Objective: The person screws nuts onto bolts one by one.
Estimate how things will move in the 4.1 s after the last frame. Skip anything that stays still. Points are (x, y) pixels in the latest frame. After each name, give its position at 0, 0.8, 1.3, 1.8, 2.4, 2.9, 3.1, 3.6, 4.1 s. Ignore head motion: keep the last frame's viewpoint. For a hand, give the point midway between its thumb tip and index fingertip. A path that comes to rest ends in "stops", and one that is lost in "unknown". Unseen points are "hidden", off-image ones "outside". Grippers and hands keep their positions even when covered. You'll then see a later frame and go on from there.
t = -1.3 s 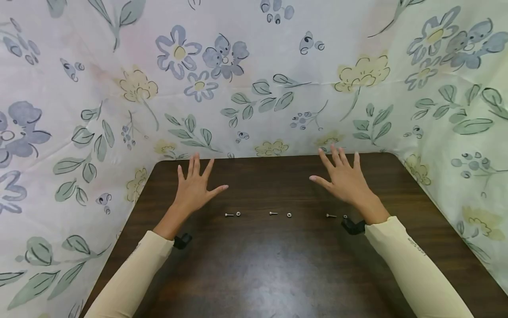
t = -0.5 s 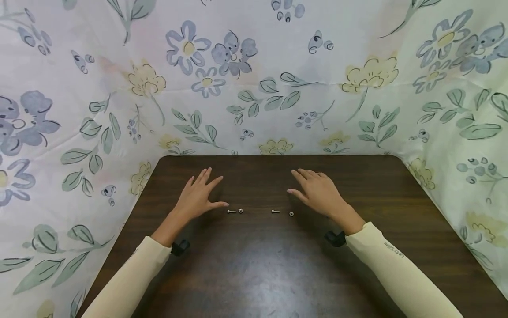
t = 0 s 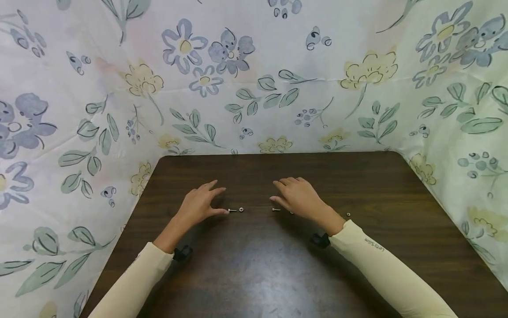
small silver bolt: (233, 210) (233, 210) (233, 210) (231, 212) (228, 210) (228, 209) (229, 210) (237, 212) (248, 204)
small silver hex nut: (241, 209) (241, 209) (241, 209) (241, 209) (240, 210) (241, 209) (243, 208) (256, 199) (272, 190)
left hand: (225, 202) (229, 212) (230, 212) (228, 214) (225, 212) (225, 211) (225, 212) (234, 214) (246, 205)
right hand: (272, 191) (253, 203) (250, 205) (245, 211) (242, 213) (244, 212) (245, 211) (255, 200) (270, 193)

